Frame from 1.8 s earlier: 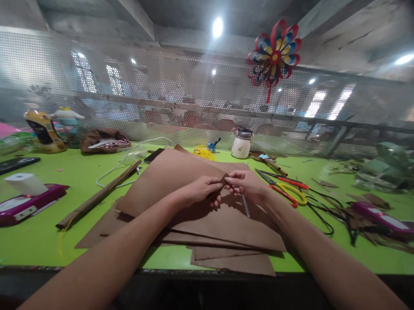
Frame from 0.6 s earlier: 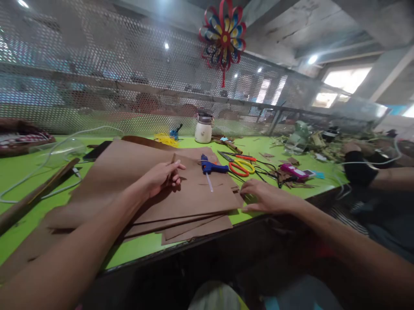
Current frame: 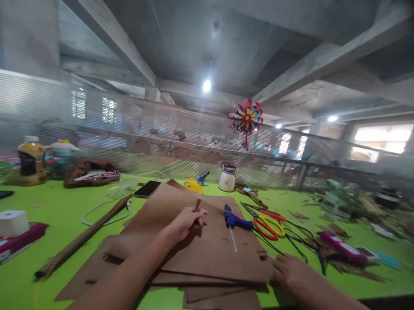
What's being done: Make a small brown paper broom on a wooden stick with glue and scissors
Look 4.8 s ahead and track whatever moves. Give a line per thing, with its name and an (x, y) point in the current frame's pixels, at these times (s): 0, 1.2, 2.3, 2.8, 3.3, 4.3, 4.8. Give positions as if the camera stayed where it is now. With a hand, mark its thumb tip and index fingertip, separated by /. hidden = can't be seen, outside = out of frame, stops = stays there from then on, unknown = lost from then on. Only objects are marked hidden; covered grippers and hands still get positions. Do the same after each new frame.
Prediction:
small rolled brown paper bundle: (197, 207) (195, 203) (202, 207) (203, 207) (204, 210) stops
small brown paper square: hidden (211, 223) (216, 229) (214, 231) (214, 234) (212, 232) (216, 235)
left hand: (207, 213)/(207, 215) (210, 207)/(208, 211) (215, 213)/(211, 218) (216, 215)/(209, 219) (216, 218)/(213, 221) (217, 217)/(215, 222) unknown
right hand: (277, 276)/(275, 283) (217, 213)/(220, 219) (219, 216)/(215, 215) (218, 216)/(214, 215) (218, 219)/(214, 221) (220, 217)/(217, 217) (217, 216)/(217, 219)

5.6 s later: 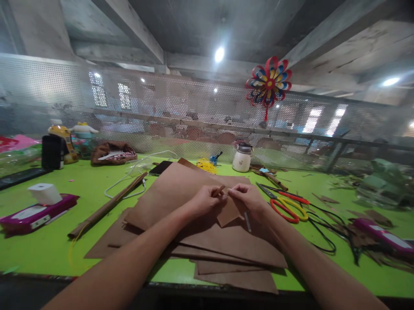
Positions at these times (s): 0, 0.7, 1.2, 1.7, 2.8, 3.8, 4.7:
small brown paper square: (228, 212) (227, 212) (229, 210) (225, 208) (226, 217) (226, 220) (217, 219)
right hand: (228, 192)/(230, 196) (228, 193)/(228, 196) (229, 190)/(230, 194) (231, 195)/(228, 189) (230, 199)/(226, 200) (230, 200)/(231, 199) (229, 204)/(230, 205)

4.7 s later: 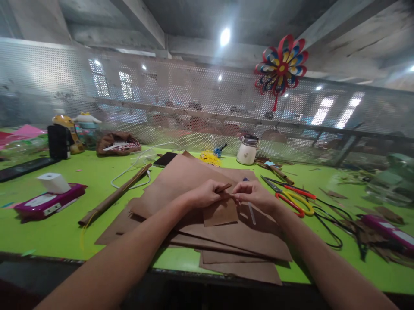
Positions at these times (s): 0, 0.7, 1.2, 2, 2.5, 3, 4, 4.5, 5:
small rolled brown paper bundle: (223, 188) (220, 187) (223, 186) (224, 185) (222, 184) (218, 181) stops
small brown paper square: (221, 211) (230, 208) (230, 210) (230, 210) (233, 208) (234, 203) (232, 197) (232, 200) (233, 202)
left hand: (233, 196)/(225, 203) (226, 195)/(216, 200) (230, 195)/(216, 194) (232, 194)/(222, 198) (231, 193)/(226, 199) (229, 190)/(223, 198) (227, 186)/(228, 184) (225, 185)/(230, 186) (230, 186)/(220, 190)
right hand: (233, 197)/(234, 197) (234, 190)/(238, 197) (233, 191)/(238, 198) (232, 192)/(234, 197) (234, 189)/(235, 193) (237, 187)/(236, 190) (235, 188)/(232, 183) (232, 190)/(227, 188) (233, 191)/(228, 189)

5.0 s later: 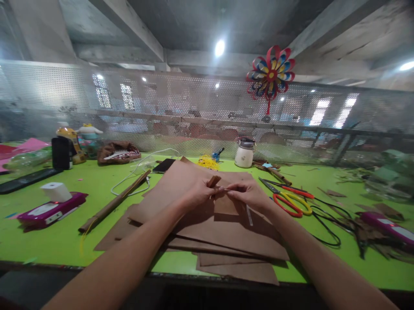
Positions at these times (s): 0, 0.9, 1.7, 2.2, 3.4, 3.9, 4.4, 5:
small rolled brown paper bundle: (213, 182) (214, 183) (218, 186) (219, 189) (218, 190) (218, 190) (220, 191) (212, 185)
small brown paper square: (229, 204) (232, 206) (230, 210) (233, 213) (233, 214) (233, 216) (229, 214) (231, 205)
left hand: (226, 189)/(216, 193) (227, 190)/(218, 196) (228, 194)/(217, 200) (228, 199)/(222, 205) (228, 203)/(222, 207) (227, 203)/(222, 208) (228, 199)/(222, 203) (223, 196)/(217, 200)
right hand: (229, 194)/(224, 192) (230, 191)/(230, 196) (228, 195)/(229, 200) (228, 197)/(230, 203) (234, 197)/(238, 202) (234, 198)/(237, 202) (229, 197)/(231, 202) (235, 188)/(239, 193)

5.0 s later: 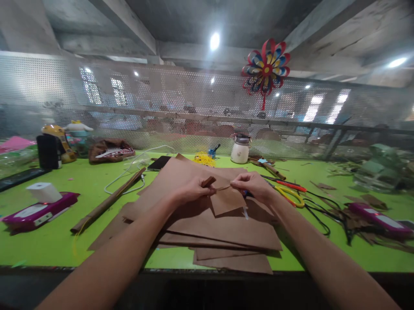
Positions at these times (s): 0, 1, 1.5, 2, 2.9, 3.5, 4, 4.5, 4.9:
small rolled brown paper bundle: (208, 182) (208, 180) (204, 175) (202, 172) (203, 174) (202, 174) (208, 179) (206, 174) (205, 174)
small brown paper square: (227, 201) (229, 196) (226, 191) (222, 191) (226, 192) (222, 191) (225, 199) (222, 202) (221, 192)
left hand: (218, 192)/(213, 196) (218, 190)/(215, 192) (214, 183)/(212, 185) (214, 183)/(212, 183) (215, 185)/(213, 183) (215, 180)/(212, 184) (219, 189)/(219, 189) (217, 177)/(220, 184) (218, 183)/(216, 185)
right hand: (231, 184)/(234, 189) (230, 181)/(229, 183) (233, 175)/(241, 186) (227, 182)/(226, 181) (232, 177)/(226, 176) (230, 179)/(230, 182) (229, 190)/(222, 183) (224, 192)/(222, 195) (226, 185)/(226, 182)

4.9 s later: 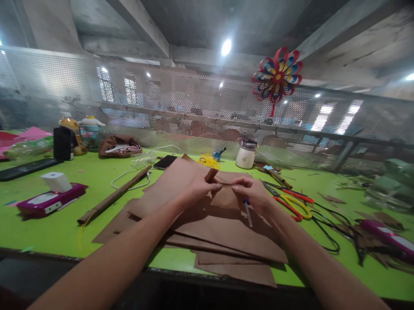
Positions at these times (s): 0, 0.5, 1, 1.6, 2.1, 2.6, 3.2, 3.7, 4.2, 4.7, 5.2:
small rolled brown paper bundle: (211, 176) (211, 176) (215, 181) (214, 181) (216, 182) (218, 184) (217, 183) stops
small brown paper square: (226, 195) (231, 195) (227, 206) (224, 203) (226, 203) (227, 206) (226, 204) (227, 204) (228, 198) stops
left hand: (224, 186)/(221, 188) (223, 186)/(225, 183) (228, 189)/(222, 193) (226, 192)/(222, 195) (227, 193)/(225, 194) (228, 194)/(224, 198) (228, 192)/(224, 196) (229, 191)/(224, 194) (227, 190)/(222, 192) (225, 192)/(221, 196) (224, 193)/(219, 196)
right hand: (232, 188)/(231, 186) (235, 187)/(235, 184) (231, 194)/(231, 191) (232, 192)/(229, 187) (229, 190)/(229, 193) (228, 191)/(230, 194) (231, 186)/(230, 187) (228, 188)/(229, 191) (240, 177)/(239, 181) (233, 184)/(231, 186) (234, 183)/(231, 186)

